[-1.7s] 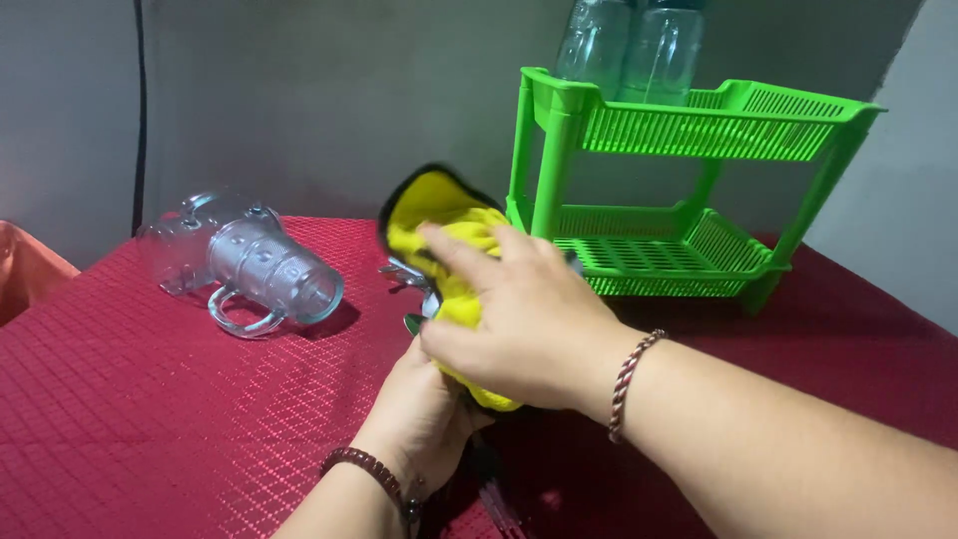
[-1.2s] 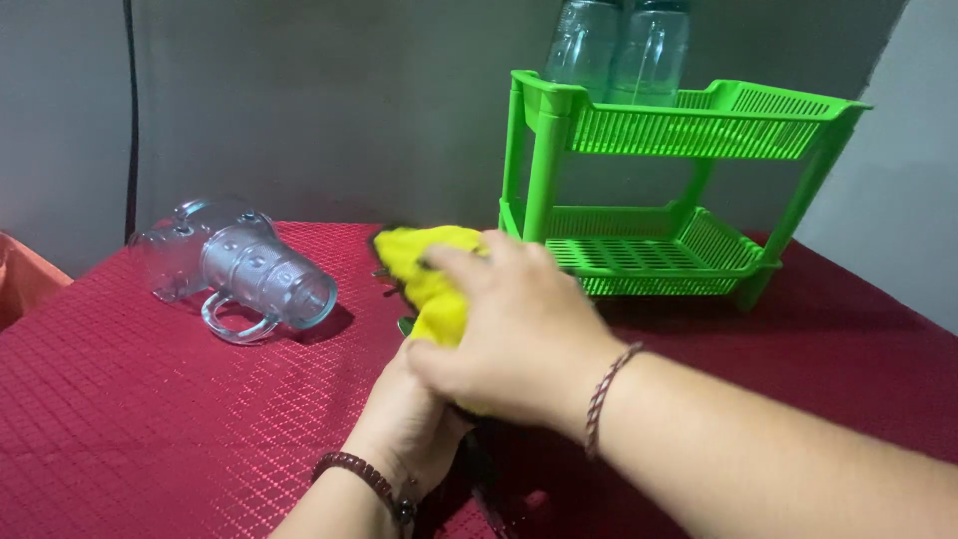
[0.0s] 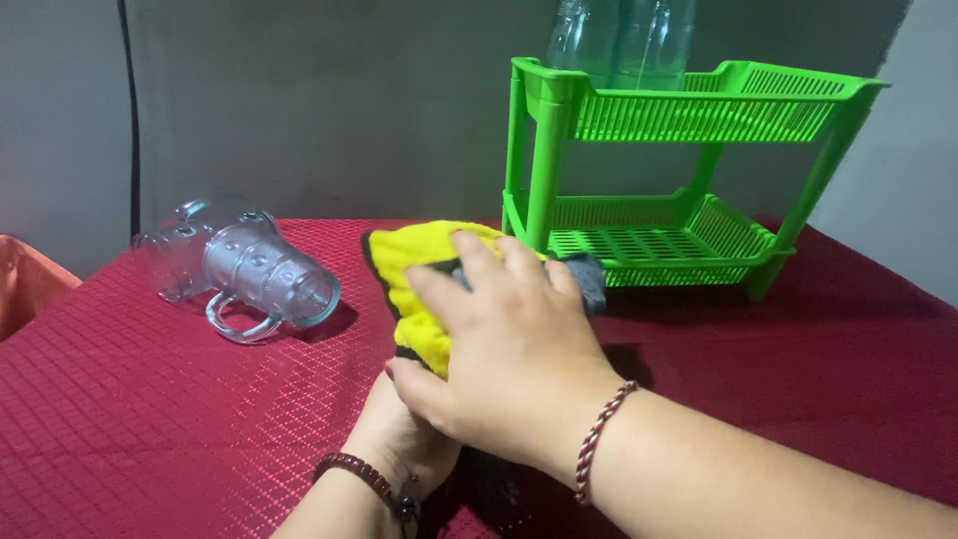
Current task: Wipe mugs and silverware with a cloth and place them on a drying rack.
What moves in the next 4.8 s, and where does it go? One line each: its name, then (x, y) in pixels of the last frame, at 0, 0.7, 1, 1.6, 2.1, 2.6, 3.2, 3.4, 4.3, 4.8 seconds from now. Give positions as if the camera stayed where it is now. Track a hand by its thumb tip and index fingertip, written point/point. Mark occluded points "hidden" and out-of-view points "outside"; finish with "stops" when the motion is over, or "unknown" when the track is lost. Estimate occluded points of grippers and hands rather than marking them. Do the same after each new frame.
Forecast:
green glass mug: hidden (509, 346) (492, 311) (497, 313) (495, 315) (482, 351) (497, 324) (502, 315) (527, 323) (541, 327)
yellow and gray cloth: (449, 284) (439, 289) (492, 263) (499, 265) (494, 261) (445, 292) (439, 286) (508, 267) (452, 277) (501, 240)
left hand: (457, 326)/(492, 311) (459, 324)/(474, 296) (469, 359)/(464, 319) (472, 361)/(463, 331) (474, 371)/(456, 331) (472, 326)/(470, 297) (463, 320)/(478, 301) (481, 370)/(475, 322) (472, 312)/(489, 289) (496, 345)/(499, 290)
right hand: (410, 363)/(432, 265) (416, 335)/(427, 246) (452, 261)/(456, 250) (446, 265)/(463, 260) (467, 254)/(475, 234) (420, 309)/(439, 228) (438, 323)/(442, 242) (478, 251)/(478, 258) (428, 345)/(428, 241) (484, 241)/(483, 200)

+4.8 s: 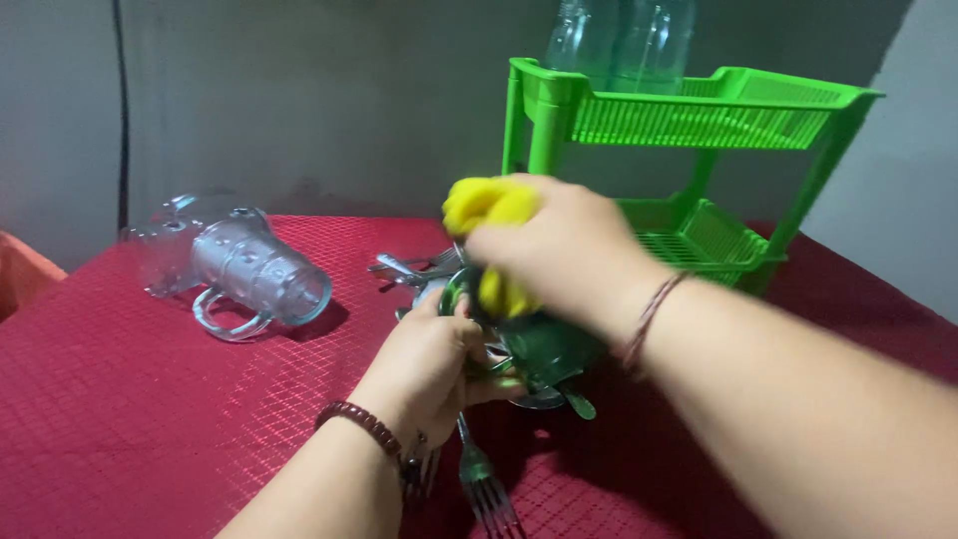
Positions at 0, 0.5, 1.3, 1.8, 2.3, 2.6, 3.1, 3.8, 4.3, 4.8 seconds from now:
green glass mug: (531, 326) (544, 329) (505, 309) (482, 298) (499, 300) (531, 311) (548, 317) (581, 351) (582, 340) (572, 339)
yellow and gray cloth: (491, 240) (498, 231) (447, 262) (558, 257) (598, 294) (596, 265) (627, 276) (571, 264) (581, 246) (526, 250)
left hand: (486, 344)/(490, 290) (493, 347)/(496, 305) (453, 318)/(467, 289) (448, 356)/(450, 326) (469, 356)/(473, 336) (480, 358)/(481, 325) (510, 331)/(502, 331) (487, 311)/(485, 282) (485, 333)/(490, 288) (496, 294)/(493, 300)
right hand: (473, 241)/(473, 200) (473, 223)/(461, 216) (435, 314)/(446, 203) (540, 238)/(518, 252) (561, 238)/(519, 262) (547, 227)/(503, 249) (622, 230)/(575, 239) (517, 240)/(522, 232) (561, 205)/(536, 223) (503, 234)/(494, 213)

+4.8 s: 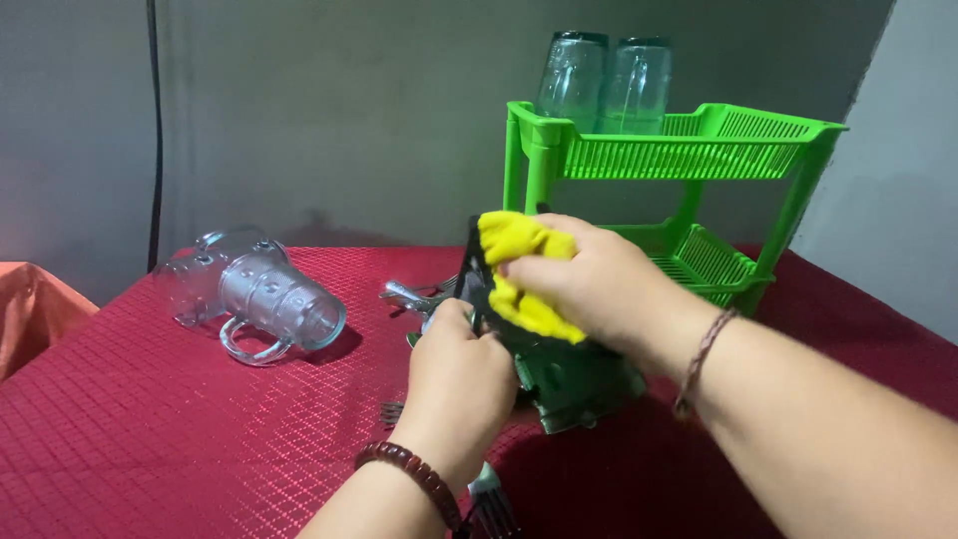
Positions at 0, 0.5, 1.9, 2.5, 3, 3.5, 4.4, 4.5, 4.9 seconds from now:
green glass mug: (569, 367) (585, 387) (766, 104) (737, 88) (663, 92) stops
yellow and gray cloth: (527, 280) (524, 291) hidden hidden (598, 406) (560, 389) (562, 373) (558, 331) (460, 304)
clear textured glass mug: (281, 301) (281, 301) (281, 301) (281, 301) (281, 301) (275, 299) (309, 301) (341, 290) (464, 374)
left hand: (499, 321)/(497, 326) (528, 307)/(519, 323) (739, 110)/(729, 95) (736, 135)/(726, 128) (572, 191)/(574, 189) (308, 281)/(230, 261) (299, 263)/(320, 290) (315, 260)/(346, 279) (431, 295)/(479, 298)
right hand: (505, 267)/(496, 244) (512, 284)/(520, 222) unknown

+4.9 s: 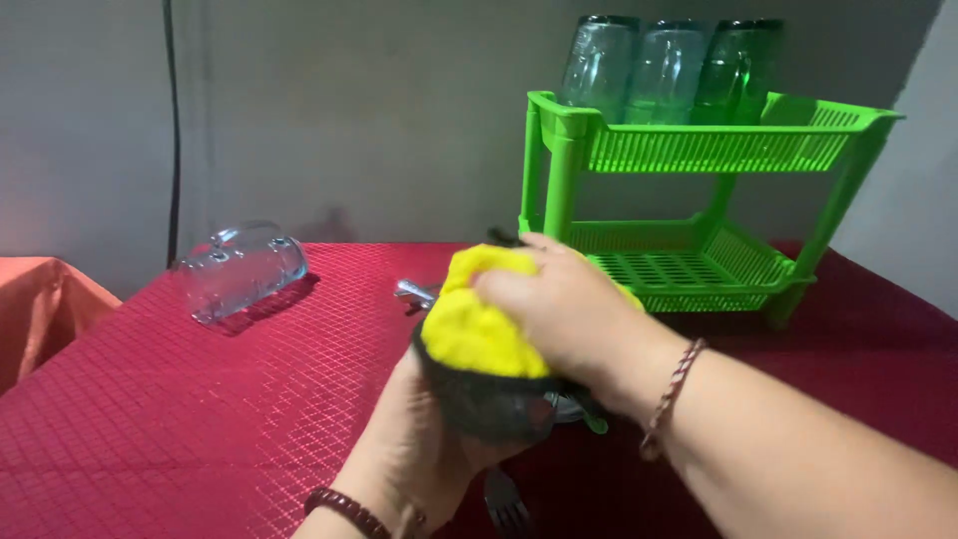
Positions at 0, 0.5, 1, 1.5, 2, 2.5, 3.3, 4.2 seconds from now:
yellow and gray cloth: (491, 322) (479, 334) (455, 358) (465, 346) (468, 320) (478, 320) (512, 294) (448, 341)
clear textured glass mug: (494, 397) (480, 403) (478, 402) (476, 401) (475, 399) (475, 385) (503, 354) (460, 394)
left hand: (460, 315)/(511, 316) (479, 386)/(506, 353) (446, 355)/(509, 344) (432, 329)/(503, 335) (424, 329)/(504, 329) (424, 340)/(493, 345) (458, 309)/(540, 312) (445, 328)/(500, 332)
right hand: (492, 273)/(474, 275) (486, 306)/(472, 298) (438, 348)/(461, 300) (442, 355)/(450, 310) (446, 321)/(460, 246) (464, 309)/(474, 286) (502, 295)/(522, 266) (444, 332)/(458, 287)

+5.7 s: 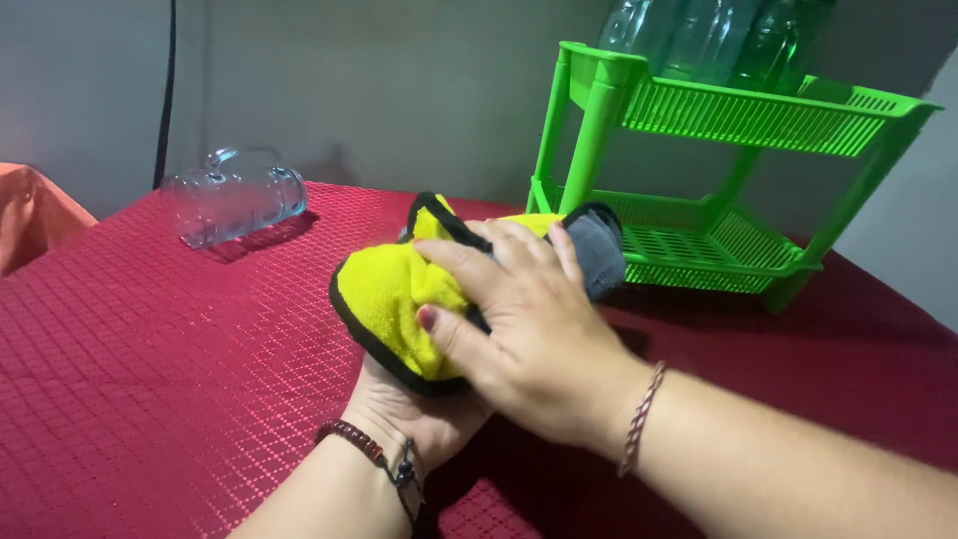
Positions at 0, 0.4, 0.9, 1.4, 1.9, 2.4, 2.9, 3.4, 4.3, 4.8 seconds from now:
yellow and gray cloth: (442, 292) (437, 256) (449, 225) (479, 236) (478, 237) (498, 246) (504, 253) (492, 248) (473, 205) (474, 223)
clear textured glass mug: hidden hidden (488, 313) (485, 305) (508, 317) (537, 321) (552, 328) (563, 326) (528, 298) (511, 314)
left hand: (428, 267)/(490, 263) (430, 231)/(499, 234) (448, 223)/(496, 240) (447, 217)/(505, 245) (463, 219)/(508, 258) (471, 228)/(519, 272) (472, 235)/(518, 288) (467, 219)/(525, 279) (491, 294)/(515, 303) (488, 284)/(502, 280)
right hand: (440, 315)/(436, 244) (438, 268)/(454, 215) (453, 219)/(466, 189) (474, 271)/(498, 198) (482, 266)/(495, 187) (503, 271)/(490, 201) (519, 288)/(495, 215) (530, 302)/(484, 213) (473, 196)/(460, 181) (487, 226)/(490, 177)

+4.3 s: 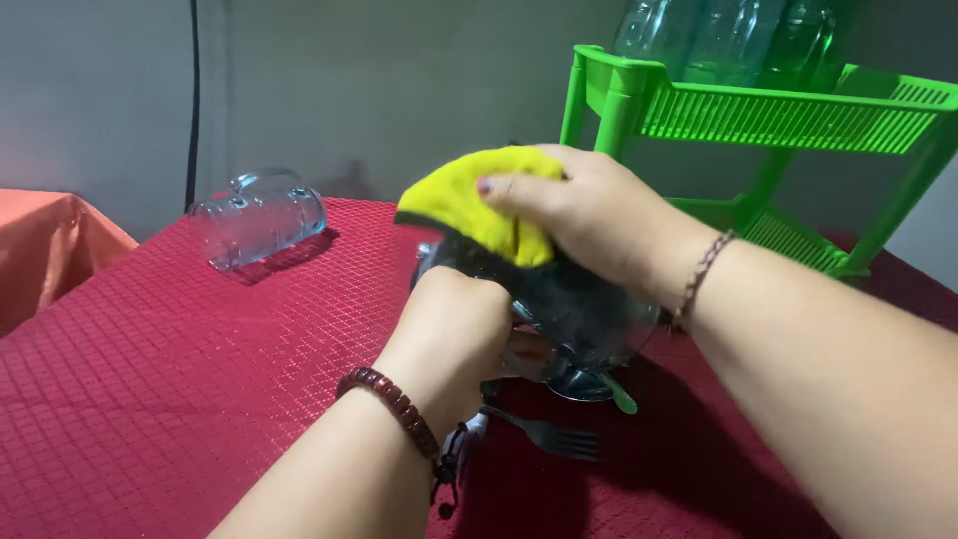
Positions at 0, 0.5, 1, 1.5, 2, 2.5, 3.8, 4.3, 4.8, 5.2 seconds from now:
yellow and gray cloth: (486, 207) (489, 225) (450, 225) (471, 262) (447, 237) (486, 210) (489, 215) (466, 234) (462, 216) (456, 182)
clear textured glass mug: (546, 299) (530, 316) (520, 314) (510, 313) (501, 311) (507, 287) (502, 285) (529, 303) (554, 320) (547, 313)
left hand: (508, 297)/(533, 305) (505, 286)/(519, 282) (495, 277)/(513, 294) (485, 292)/(515, 298) (472, 285)/(492, 271) (487, 308)/(491, 276) (478, 286)/(492, 259) (496, 287)/(521, 289) (468, 252)/(480, 220) (458, 262)/(467, 226)
right hand: (486, 197)/(474, 184) (502, 228)/(504, 179) (449, 265)/(451, 191) (436, 307)/(443, 236) (447, 245)/(454, 195) (489, 212)/(502, 199) (519, 224)/(520, 193) (468, 268)/(494, 176) (472, 232)/(462, 176) (473, 161)/(458, 179)

